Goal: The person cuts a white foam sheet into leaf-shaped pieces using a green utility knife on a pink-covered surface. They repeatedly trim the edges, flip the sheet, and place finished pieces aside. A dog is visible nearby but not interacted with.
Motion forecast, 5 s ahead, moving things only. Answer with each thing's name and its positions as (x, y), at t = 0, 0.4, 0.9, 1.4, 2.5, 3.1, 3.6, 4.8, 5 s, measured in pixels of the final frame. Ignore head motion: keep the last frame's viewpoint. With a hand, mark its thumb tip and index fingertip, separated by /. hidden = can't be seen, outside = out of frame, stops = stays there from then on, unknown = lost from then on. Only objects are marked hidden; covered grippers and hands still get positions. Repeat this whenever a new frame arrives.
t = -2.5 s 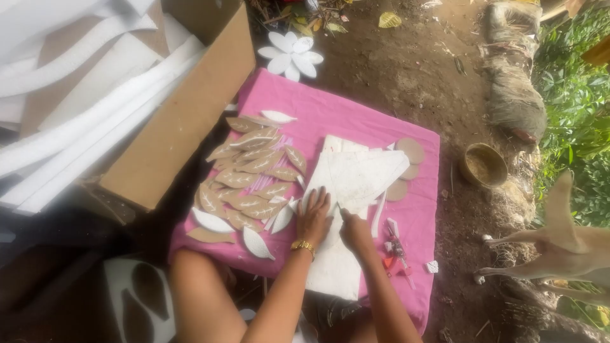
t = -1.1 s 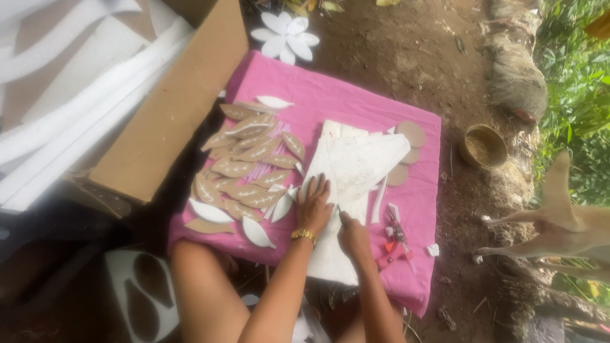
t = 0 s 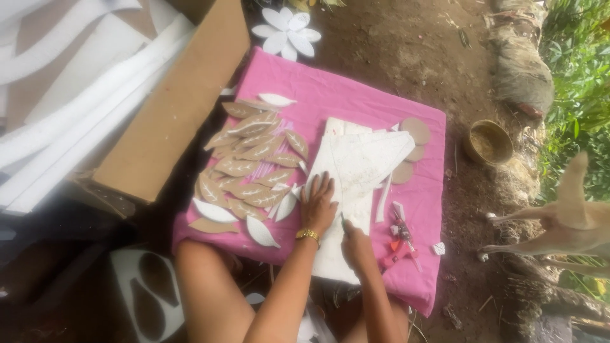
green utility knife: (343, 219) (342, 221) (340, 227) (338, 230) (349, 229) (346, 229) (343, 232) (334, 236) (334, 236)
white foam sheet: (356, 163) (357, 162) (358, 161) (357, 161) (356, 157) (356, 154) (353, 151) (332, 137) (325, 136)
left hand: (337, 202)/(334, 179) (337, 202)/(334, 179) (337, 202)/(334, 179) (335, 203)/(335, 177) (342, 211)/(331, 197) (346, 209)/(332, 207) (337, 211)/(331, 206) (329, 206)/(320, 200) (326, 205)/(320, 200)
right hand: (345, 236)/(339, 223) (344, 239)/(339, 229) (343, 246)/(340, 236) (344, 242)/(335, 241) (350, 247)/(352, 227) (347, 244)/(348, 227) (346, 246)/(345, 230) (336, 254)/(337, 234) (334, 253)/(336, 231)

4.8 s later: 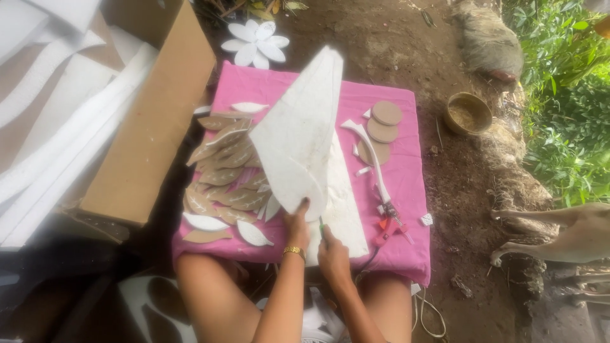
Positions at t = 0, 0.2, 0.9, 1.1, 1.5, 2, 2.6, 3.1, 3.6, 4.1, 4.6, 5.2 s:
green utility knife: (322, 227) (321, 227) (323, 239) (367, 212) (361, 192) (377, 189) (381, 197) (364, 200) (362, 201) (361, 201) (382, 209) (353, 202)
white foam sheet: (301, 133) (295, 134) (285, 137) (319, 144) (340, 160) (364, 146) (373, 152) (356, 158) (348, 161) (331, 170) (323, 224) (278, 203)
large white foam leaf: hidden hidden hidden hidden hidden (312, 189) (303, 194) (280, 191) (55, 122) (83, 81) stops
left hand: (309, 199)/(301, 194) (306, 198)/(301, 195) (303, 197)/(300, 195) (317, 201)/(298, 199) (331, 202)/(314, 196) (317, 211)/(308, 196) (294, 213)/(283, 201) (259, 202)/(250, 191) (33, 159)/(6, 134) (226, 157)/(213, 138) (305, 201)/(305, 184) (305, 182)/(316, 172)
right hand: (326, 243)/(325, 225) (324, 243)/(323, 222) (326, 260)/(326, 237) (354, 218)/(355, 216) (340, 183)/(348, 179) (356, 191)/(353, 190) (363, 200)/(355, 197) (345, 199)/(351, 194) (345, 200)/(349, 195) (346, 205)/(349, 198) (378, 228)/(370, 220) (352, 212)/(351, 200)

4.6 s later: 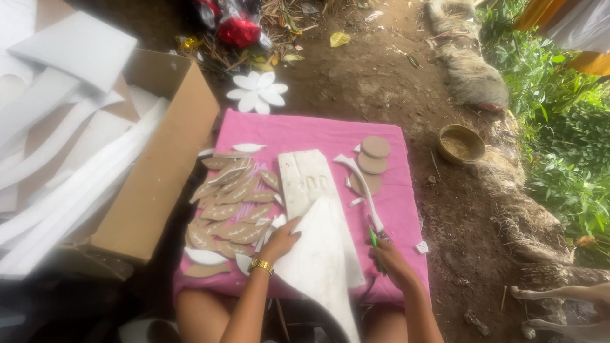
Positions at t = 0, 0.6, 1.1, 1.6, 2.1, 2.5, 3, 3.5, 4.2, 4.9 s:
green utility knife: (374, 238) (347, 233) (344, 237) (341, 236) (342, 237) (341, 239) (342, 241) (344, 252) (362, 218) (371, 222)
white foam sheet: (317, 255) (275, 237) (277, 241) (276, 239) (277, 237) (277, 237) (276, 238) (276, 241) (274, 234) (325, 272)
left hand: (299, 233)/(299, 216) (300, 215)/(310, 205) (329, 246)/(330, 224) (330, 244)/(331, 224) (331, 244)/(330, 223) (330, 244)/(330, 223) (330, 244)/(330, 222) (333, 248)/(328, 218) (338, 248)/(340, 215) (317, 206)/(302, 201)
right hand: (370, 257)/(364, 249) (346, 242)/(346, 231) (346, 253)/(343, 233) (344, 256)/(343, 233) (347, 257)/(342, 235) (345, 261)/(340, 239) (347, 263)/(341, 241) (356, 272)/(347, 250) (345, 223)/(346, 225) (368, 226)/(363, 228)

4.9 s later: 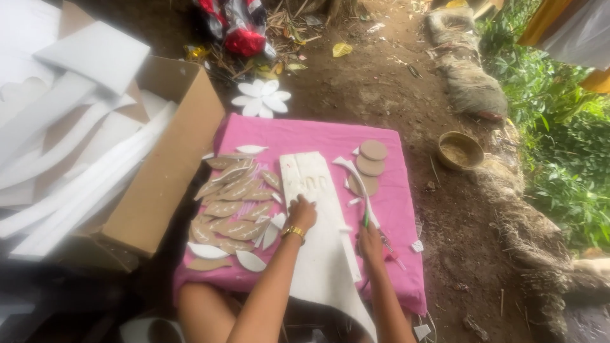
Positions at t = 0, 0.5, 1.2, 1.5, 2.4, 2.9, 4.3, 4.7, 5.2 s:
green utility knife: (366, 217) (324, 221) (315, 217) (315, 215) (323, 211) (323, 220) (321, 220) (324, 224) (327, 231)
left hand: (315, 204)/(300, 199) (314, 235)/(308, 213) stops
right hand: (363, 221)/(358, 224) (327, 233)/(325, 219) (321, 234)/(317, 215) (321, 231)/(316, 214) (327, 214)/(324, 231) (323, 225)/(323, 215) (323, 230)/(316, 219) (326, 232)/(318, 223) (330, 241)/(322, 232)

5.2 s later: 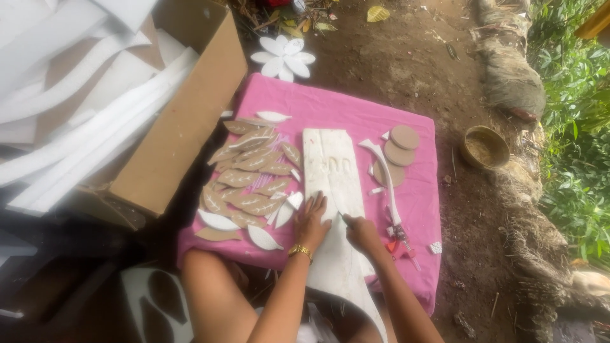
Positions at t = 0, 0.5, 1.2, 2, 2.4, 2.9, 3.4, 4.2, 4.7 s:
green utility knife: (344, 219) (346, 223) (351, 231) (353, 238) (371, 224) (342, 188) (343, 193) (342, 203) (343, 212)
white foam sheet: (336, 255) (336, 256) (337, 257) (335, 254) (340, 229) (317, 179) stops
left hand: (330, 221)/(327, 198) (331, 220)/(328, 198) (331, 220)/(328, 197) (332, 219)/(328, 197) (319, 191)/(312, 179) (330, 207)/(329, 184) stops
right hand: (346, 230)/(339, 218) (349, 235)/(341, 223) (354, 245)/(346, 232) (354, 249)/(347, 237) (368, 232)/(363, 217) (341, 195)/(339, 186) (343, 200)/(340, 193) (345, 209)/(344, 204) (342, 217)/(343, 212)

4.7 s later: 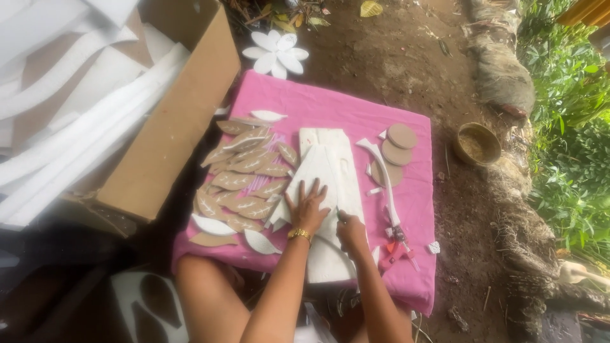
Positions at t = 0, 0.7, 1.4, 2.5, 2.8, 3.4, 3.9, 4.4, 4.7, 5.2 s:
green utility knife: (340, 214) (337, 222) (334, 230) (331, 239) (350, 244) (351, 215) (350, 216) (350, 217) (350, 220) (349, 227)
white foam sheet: (314, 182) (313, 183) (313, 183) (314, 184) (322, 205) (310, 188) stops
left hand: (329, 209)/(326, 187) (328, 210)/(325, 188) (329, 210)/(326, 187) (329, 211)/(326, 189) (300, 188)/(287, 170) (331, 219)/(338, 201) (333, 219)/(339, 201) (332, 219)/(344, 204) stops
right hand: (340, 219)/(341, 214) (336, 227)/(336, 219) (334, 236)/(335, 230) (330, 242)/(332, 236) (353, 259)/(353, 235) (354, 224)/(346, 215) (353, 227)/(356, 221) (352, 227)/(347, 219) (351, 231)/(347, 220) (352, 240)/(347, 227)

